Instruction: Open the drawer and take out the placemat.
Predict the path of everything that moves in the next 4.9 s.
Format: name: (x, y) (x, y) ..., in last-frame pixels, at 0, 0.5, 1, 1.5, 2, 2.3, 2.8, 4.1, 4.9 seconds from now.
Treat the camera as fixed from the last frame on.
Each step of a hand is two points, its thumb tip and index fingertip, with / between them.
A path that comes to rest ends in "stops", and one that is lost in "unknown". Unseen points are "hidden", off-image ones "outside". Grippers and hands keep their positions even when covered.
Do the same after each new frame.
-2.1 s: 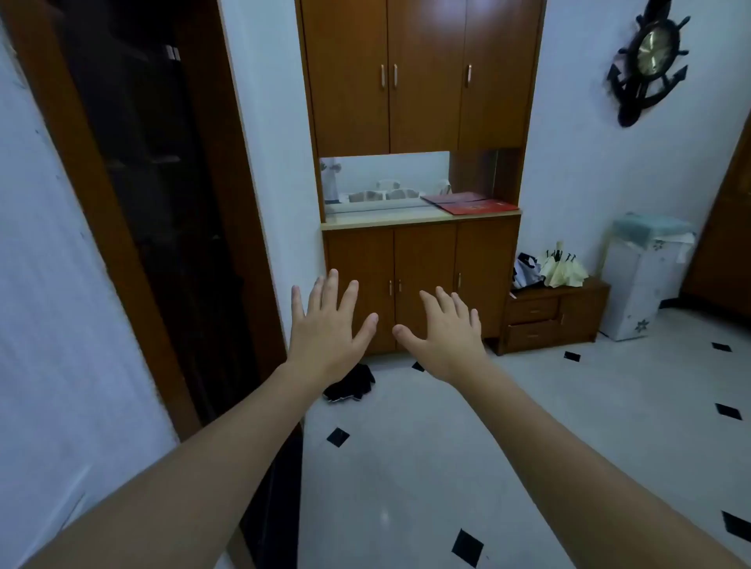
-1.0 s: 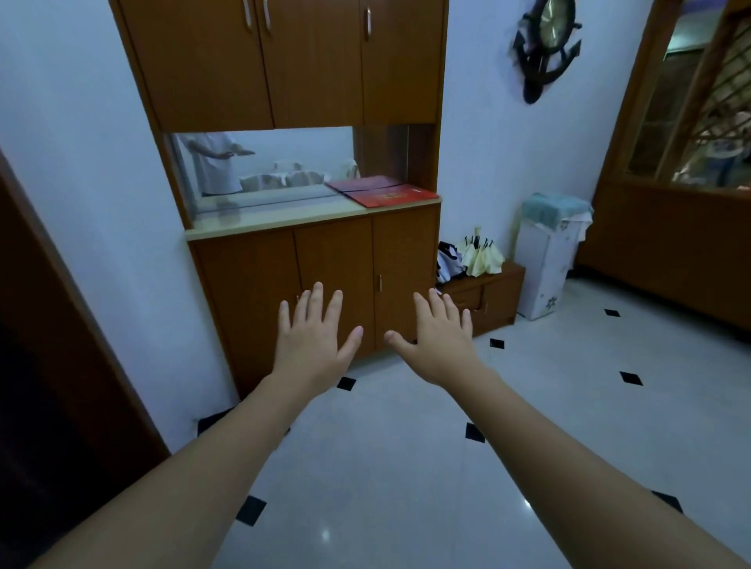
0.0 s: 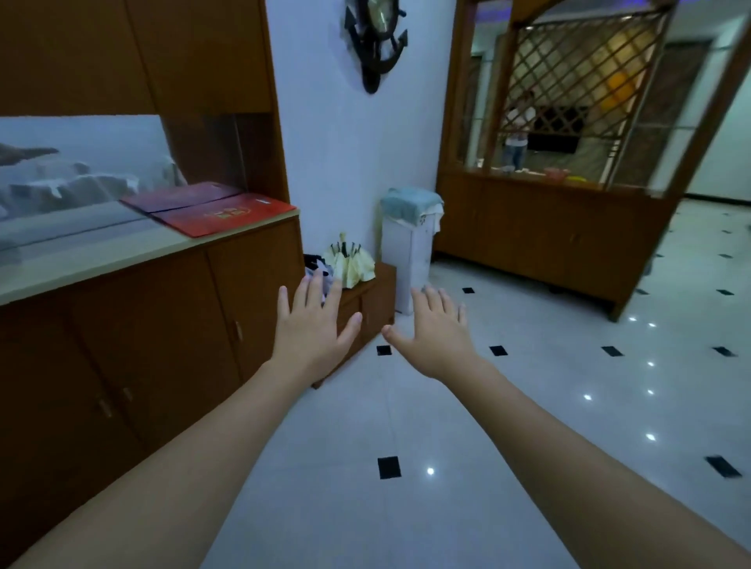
left hand: (356, 309)/(337, 276) (412, 247)/(395, 226) (432, 227)/(420, 214) (465, 208)/(460, 194) (465, 203)/(457, 194) (450, 196)/(440, 188) (427, 188)/(419, 184) (337, 204)/(321, 205) (365, 223)/(350, 225)
right hand: (385, 320)/(416, 281) (422, 262)/(443, 240) (439, 238)/(457, 223) (472, 216)/(489, 204) (476, 206)/(488, 197) (458, 198)/(467, 189) (433, 188)/(439, 180) (341, 203)/(336, 195) (366, 220)/(360, 214)

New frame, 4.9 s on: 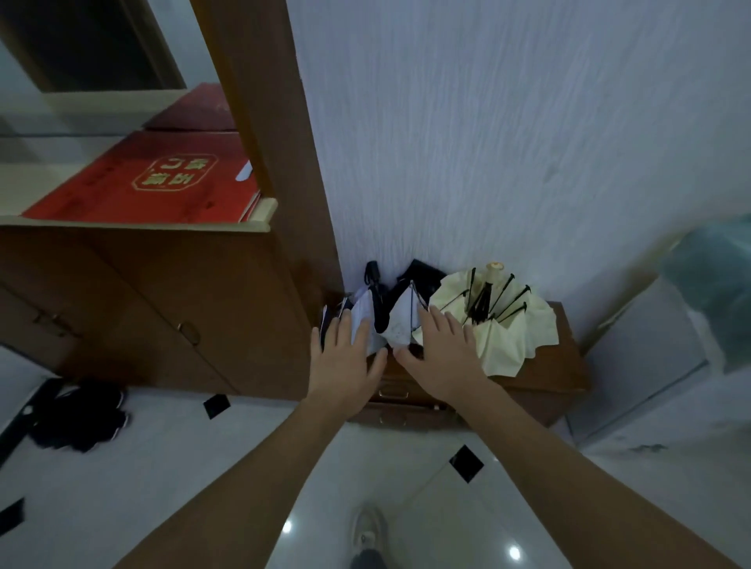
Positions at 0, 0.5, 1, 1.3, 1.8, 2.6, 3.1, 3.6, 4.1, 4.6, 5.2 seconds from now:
left hand: (383, 347)/(365, 317) (368, 383)/(355, 359) (354, 407)/(344, 390) (358, 419)/(347, 401) (385, 423)/(378, 403) (390, 420)/(383, 403) (388, 423)/(383, 408) (391, 438)/(390, 426) (394, 440)/(397, 425) (395, 443)/(399, 431) (381, 426)/(379, 416)
right hand: (398, 341)/(423, 301) (393, 381)/(418, 345) (385, 406)/(406, 379) (387, 422)/(406, 397) (399, 424)/(413, 402) (397, 423)/(407, 403) (398, 428)/(404, 410) (401, 432)/(405, 414) (410, 432)/(415, 413) (415, 438)/(420, 421) (410, 437)/(413, 425)

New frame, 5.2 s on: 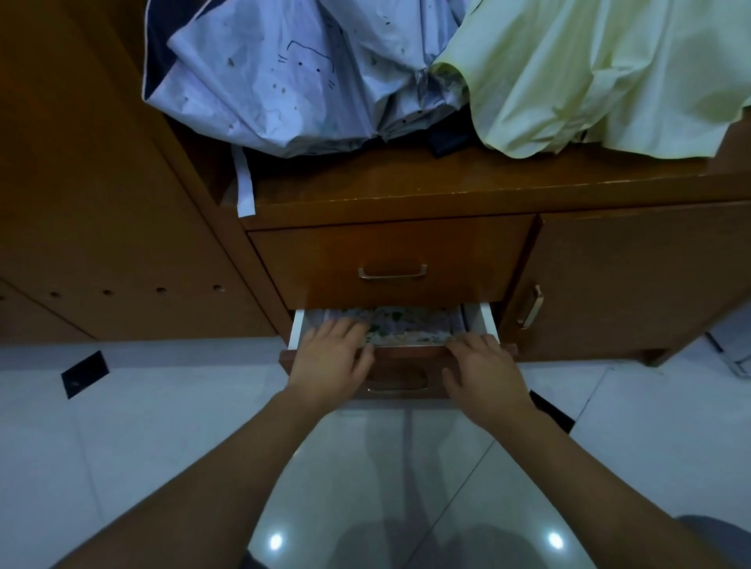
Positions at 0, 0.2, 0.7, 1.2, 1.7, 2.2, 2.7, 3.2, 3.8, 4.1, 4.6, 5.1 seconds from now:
wooden drawer with white sides and metal handle: (397, 355) (398, 365) (396, 402) (397, 427) (396, 441) stops
left hand: (370, 344)/(366, 329) (390, 352)/(384, 331) (398, 366)/(383, 331) (411, 377)/(393, 339) (406, 380)/(383, 339) (389, 350)/(365, 304) (388, 343)/(361, 295) (387, 361)/(357, 312) (381, 339)/(354, 299) (361, 319)/(340, 288) (415, 298)/(387, 279) (432, 330)/(378, 301)
right hand: (444, 364)/(445, 341) (446, 364)/(444, 347) (453, 404)/(452, 393) (454, 438)/(455, 428) (457, 459)/(462, 448) (413, 384)/(421, 328) (443, 354)/(462, 302) (433, 372)/(451, 313) (399, 370)/(414, 316) (389, 351)/(408, 300) (426, 334)/(439, 282) (448, 342)/(438, 291)

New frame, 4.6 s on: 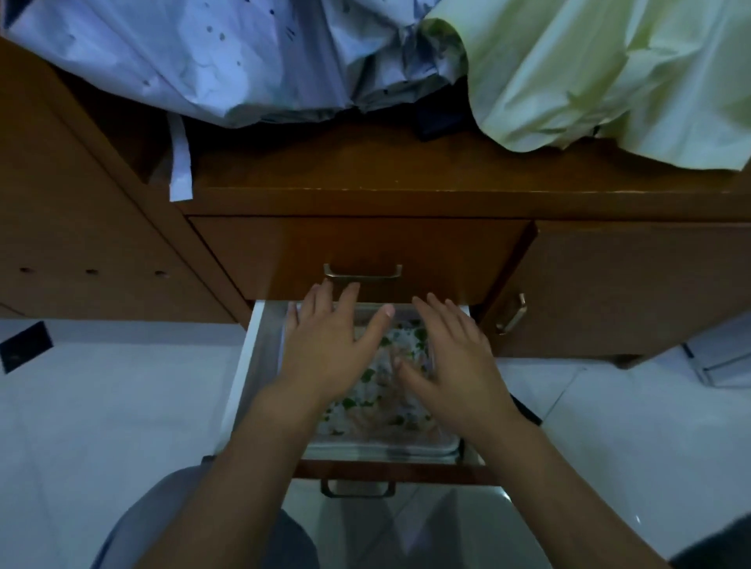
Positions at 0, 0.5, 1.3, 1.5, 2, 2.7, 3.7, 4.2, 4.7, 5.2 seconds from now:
wooden drawer with white sides and metal handle: (364, 452) (364, 452) (364, 452) (364, 452) (376, 444) (365, 447) (383, 448) stops
stack of floral placemats: (375, 381) (375, 381) (375, 381) (375, 381) (375, 381) (375, 381) (360, 384) (373, 382) (373, 378) (350, 373)
left hand: (385, 309)/(356, 279) (398, 360)/(339, 319) (402, 443)/(347, 412) (390, 458)/(333, 428) (421, 447)/(390, 416) (347, 414)/(312, 404) (317, 416)/(277, 405) (327, 369)/(312, 390) (350, 364)/(330, 371) (305, 392)/(282, 385)
right hand: (394, 351)/(414, 290) (418, 362)/(412, 299) (437, 396)/(418, 324) (419, 415)/(399, 335) (426, 403)/(407, 333) (416, 430)/(390, 348) (403, 426)/(380, 352) (422, 409)/(398, 342) (419, 407)/(398, 339) (418, 415)/(396, 341)

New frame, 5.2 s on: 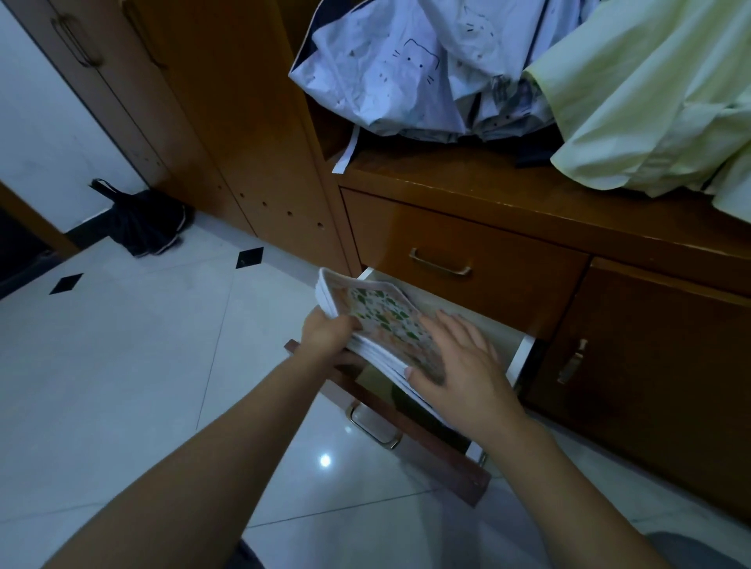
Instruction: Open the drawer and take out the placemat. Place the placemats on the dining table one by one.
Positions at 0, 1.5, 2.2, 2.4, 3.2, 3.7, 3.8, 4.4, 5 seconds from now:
stack of floral placemats: (397, 337) (317, 353) (105, 291) outside hidden hidden hidden hidden hidden
left hand: (353, 323)/(345, 314) (281, 359)/(271, 364) (111, 294)/(95, 295) outside unknown
right hand: (406, 361)/(421, 307) (364, 365)/(375, 311) (295, 324)/(327, 270) (99, 216)/(179, 159) unknown

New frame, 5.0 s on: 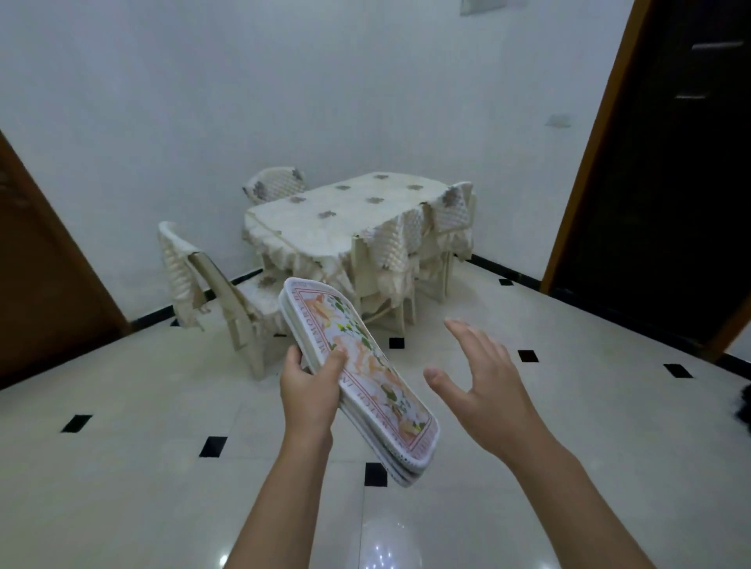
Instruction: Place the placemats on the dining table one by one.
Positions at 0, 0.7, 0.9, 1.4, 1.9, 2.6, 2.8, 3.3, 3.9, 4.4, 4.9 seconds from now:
stack of floral placemats: (364, 375) (492, 321) (487, 306) (439, 252) (429, 233) (412, 189) (406, 174) (406, 158) (368, 149) (335, 157) (336, 163)
left hand: (340, 346)/(328, 336) (466, 294)/(457, 289) (474, 279)/(468, 270) (423, 255)/(425, 237) (417, 229)/(416, 222) (402, 178)/(399, 175) (397, 165)/(395, 160) (395, 147)/(393, 144) (360, 139)/(355, 133) (327, 147)/(322, 143) (327, 155)/(324, 153)
right hand: (427, 363)/(446, 314) (548, 301)/(556, 264) (534, 286)/(537, 253) (460, 234)/(468, 208) (456, 207)/(464, 190) (434, 177)/(440, 160) (427, 165)/(433, 150) (424, 153)/(432, 139) (389, 147)/(387, 136) (354, 149)/(353, 136) (348, 155)/(350, 143)

